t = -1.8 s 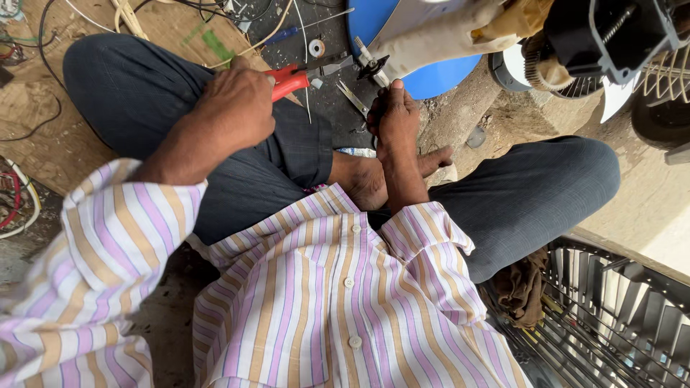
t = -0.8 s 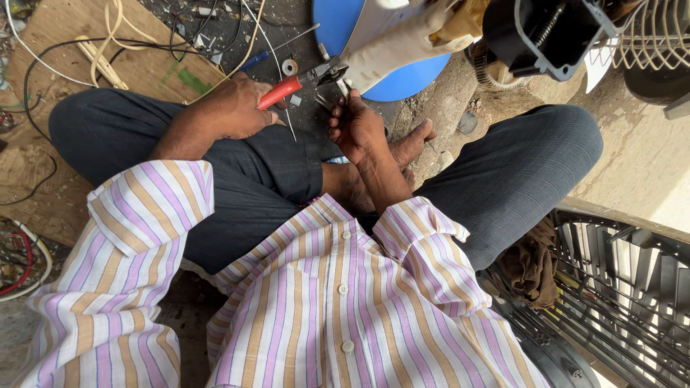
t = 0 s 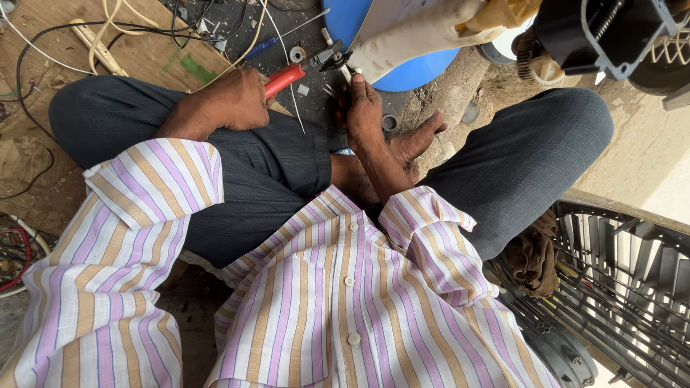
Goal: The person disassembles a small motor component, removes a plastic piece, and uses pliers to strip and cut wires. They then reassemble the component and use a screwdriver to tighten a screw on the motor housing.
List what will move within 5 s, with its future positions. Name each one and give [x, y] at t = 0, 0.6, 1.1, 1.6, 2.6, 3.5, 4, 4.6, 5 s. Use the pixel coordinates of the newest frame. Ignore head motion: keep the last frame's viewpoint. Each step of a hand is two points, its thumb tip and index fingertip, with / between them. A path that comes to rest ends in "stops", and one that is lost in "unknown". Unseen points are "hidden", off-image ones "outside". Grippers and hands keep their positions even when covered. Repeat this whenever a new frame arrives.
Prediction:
small white plastic shaft: [346, 73] [347, 75] [346, 73] [348, 72] [347, 79] [343, 77] [345, 82] [344, 84] [341, 90]
left hand: [266, 114]/[259, 105] [265, 113]/[257, 103] [261, 112]/[256, 103] [260, 113]/[257, 105] [264, 113]/[254, 100] [258, 118]/[255, 110] [256, 120]/[257, 114] [254, 123]/[255, 114] [252, 125]/[252, 115]

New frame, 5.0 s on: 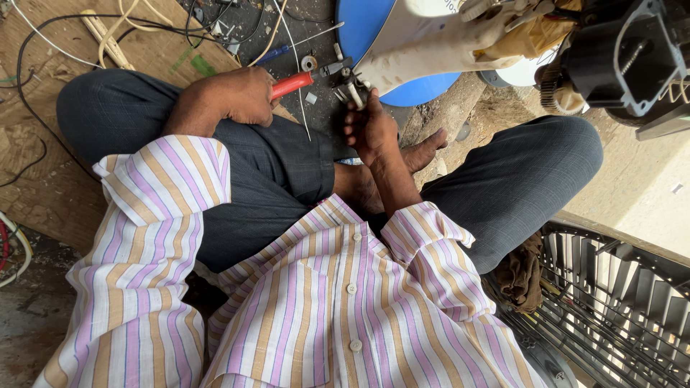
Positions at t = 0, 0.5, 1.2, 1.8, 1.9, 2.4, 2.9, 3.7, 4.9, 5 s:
red-handled pliers: [301, 81] [300, 79] [308, 77] [317, 83] [318, 81] [290, 50] outside [221, 41] stops
small white plastic shaft: [355, 95] [358, 90] [353, 83] [356, 84] [357, 82] [349, 84] [335, 95] [340, 87] hidden hidden
left hand: [263, 121]/[263, 110] [261, 119]/[260, 108] [264, 124]/[257, 106] [289, 112]/[284, 88] [287, 107]/[287, 82] [253, 78]/[251, 60] [214, 45]/[198, 16] [337, 95]/[332, 90] [348, 90]/[344, 85] [346, 90]/[341, 86]
right hand: [376, 88]/[353, 105] [357, 98]/[369, 94] [355, 96]/[364, 85] [362, 81]/[353, 85] [364, 81]/[356, 83] [350, 93]/[350, 88] [332, 103]/[338, 94] [352, 94]/[341, 91] [335, 106]/[342, 99] [337, 106]/[343, 96]

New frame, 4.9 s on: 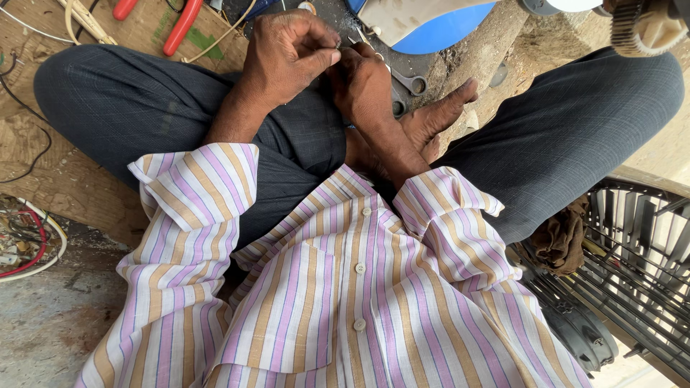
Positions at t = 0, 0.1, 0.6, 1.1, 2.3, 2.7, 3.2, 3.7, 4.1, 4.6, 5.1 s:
red-handled pliers: [167, 13] [167, 13] [167, 13] [167, 13] outside [314, 18] [317, 12] [319, 52] [335, 75] [312, 78] [311, 71]
tiny dark metal clip: [336, 45] [335, 46] hidden hidden hidden hidden [267, 9] [264, 8] [271, 10] [287, 22] [289, 23]
left hand: [337, 48]/[332, 42] [335, 48]/[328, 44] [333, 53]/[321, 49] [328, 48]/[328, 48] outside [331, 81]/[325, 69] [260, 15]/[259, 2] [261, 13]/[258, 1] [267, 19]/[263, 10] [283, 25]/outside [284, 29]/[267, 4]
right hand: [330, 68]/[338, 60] [332, 69]/[339, 56] [339, 54]/[332, 51] [336, 51]/[339, 56] [296, 69]/[301, 40] [331, 29]/[303, 18] [329, 77]/[329, 63] [339, 107]/[326, 71] [337, 118]/[333, 80] [338, 132]/[314, 100] [313, 111]/[313, 89]

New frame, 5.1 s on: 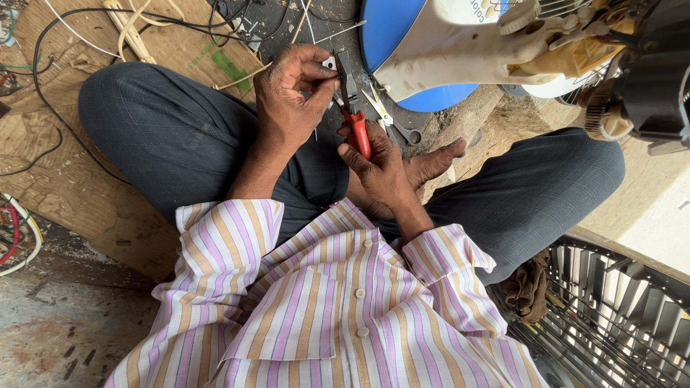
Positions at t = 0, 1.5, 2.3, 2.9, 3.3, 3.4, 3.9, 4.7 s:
red-handled pliers: [356, 121] [359, 119] [354, 119] [354, 120] [364, 123] [362, 127] [367, 133] [367, 143]
tiny dark metal clip: [340, 74] [343, 79] [338, 75] [340, 76] [326, 61] [326, 67] [321, 65] [339, 86]
left hand: [333, 78]/[325, 56] [337, 81]/[328, 59] [334, 79]/[322, 54] [335, 79]/[328, 47] [320, 68]/[324, 53] [322, 71]/[332, 61] [319, 64]/[326, 57] [339, 85]/[342, 53]
right hand: [340, 150]/[342, 130] [364, 155]/[349, 125] [352, 145]/[358, 121] [342, 143]/[347, 120] [354, 146]/[366, 127] [353, 147]/[364, 128] [375, 179]/[364, 161] [373, 191]/[356, 157]

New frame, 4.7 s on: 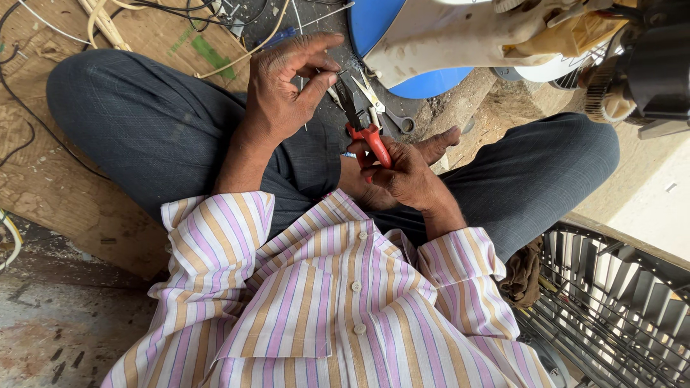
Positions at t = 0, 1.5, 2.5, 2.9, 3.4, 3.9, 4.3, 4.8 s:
red-handled pliers: [364, 134] [368, 143] [386, 146] [315, 118] [322, 136] stops
left hand: [336, 73]/[339, 39] [336, 84]/[344, 53] [331, 58]/[332, 36] [335, 59]/[328, 33] [336, 86]/[341, 71] [333, 75]/[336, 41] [342, 58]/[349, 39] [325, 75]/[321, 35]
right hand: [371, 183]/[353, 148] [360, 174]/[359, 167] [395, 183]/[376, 159] [320, 154]/[324, 135] [377, 101]/[360, 108] [373, 91]/[366, 91] [406, 105]/[403, 102] [349, 114]/[353, 103]

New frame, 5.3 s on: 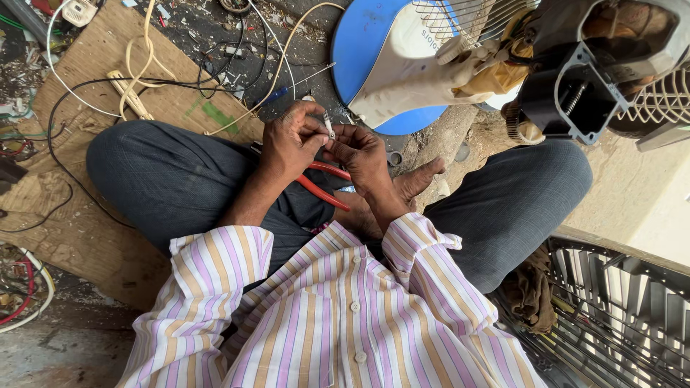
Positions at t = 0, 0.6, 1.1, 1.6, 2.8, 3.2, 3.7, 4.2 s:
small white plastic shaft: [329, 127] [332, 121] [331, 121] [335, 123] [334, 130] [352, 123] [353, 129] [357, 131]
left hand: [326, 137]/[321, 110] [328, 130]/[322, 107] [328, 129]/[325, 105] [327, 131]/[319, 111] [334, 137]/[329, 121] [306, 60]/[313, 50] [322, 39]/[325, 34] [313, 53]/[307, 53]
right hand: [331, 142]/[331, 131] [341, 138]/[340, 126] [339, 138]/[340, 126] [343, 139]/[339, 128] [339, 145]/[332, 136] [356, 137]/[351, 138] [359, 142]/[353, 142] [364, 142]/[358, 145]

